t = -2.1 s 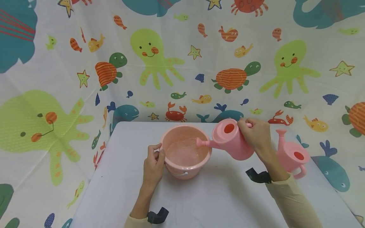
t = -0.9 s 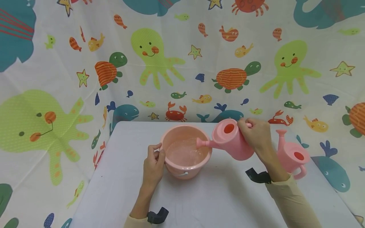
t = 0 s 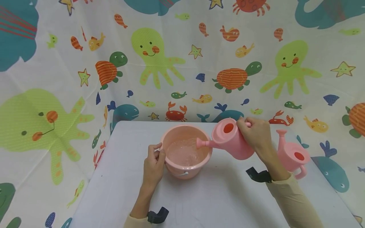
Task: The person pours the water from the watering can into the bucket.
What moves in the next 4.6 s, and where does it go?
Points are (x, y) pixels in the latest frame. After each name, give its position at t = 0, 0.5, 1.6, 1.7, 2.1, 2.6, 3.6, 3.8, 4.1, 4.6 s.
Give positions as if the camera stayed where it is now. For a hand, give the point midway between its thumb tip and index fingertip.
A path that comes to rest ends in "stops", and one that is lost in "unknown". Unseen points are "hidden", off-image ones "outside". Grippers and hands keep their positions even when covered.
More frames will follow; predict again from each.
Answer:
pink watering can: (233, 139) (231, 138) (223, 134) stops
left hand: (159, 148) (158, 146) (156, 140) (156, 140) (157, 141) stops
right hand: (239, 126) (236, 125) (230, 123) stops

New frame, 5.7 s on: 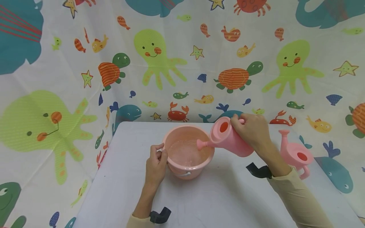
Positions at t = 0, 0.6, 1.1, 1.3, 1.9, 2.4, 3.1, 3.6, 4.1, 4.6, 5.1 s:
right hand: (236, 124) (235, 123) (234, 123) (233, 123) (232, 122) (232, 122) (231, 122) (229, 122) (228, 122) stops

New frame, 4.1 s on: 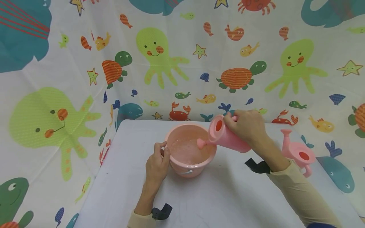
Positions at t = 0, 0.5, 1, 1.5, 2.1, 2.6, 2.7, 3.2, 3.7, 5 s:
pink watering can: (229, 134) (228, 134) (227, 134) (227, 134) (226, 133) (226, 133) (226, 133) (224, 132) (222, 132) (219, 134)
right hand: (230, 121) (230, 121) (228, 121) (227, 120) (227, 120) (225, 119) (225, 119) (221, 119) (217, 119) (211, 122)

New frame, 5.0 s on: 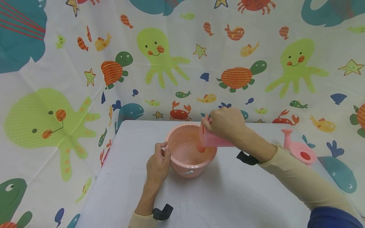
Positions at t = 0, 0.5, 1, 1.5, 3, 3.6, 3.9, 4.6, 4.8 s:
right hand: (210, 121) (207, 123) (205, 124) (203, 125) (205, 123) (207, 122) (206, 123) (209, 123) (214, 121)

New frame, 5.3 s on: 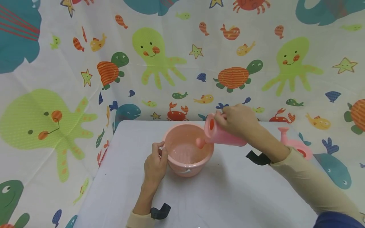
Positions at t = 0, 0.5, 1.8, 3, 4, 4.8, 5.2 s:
pink watering can: (225, 130) (230, 132) (236, 134) (240, 140) (248, 149) (255, 146) (259, 143)
right hand: (222, 118) (231, 118) (243, 122) (246, 127) (257, 137) (269, 142) (273, 145)

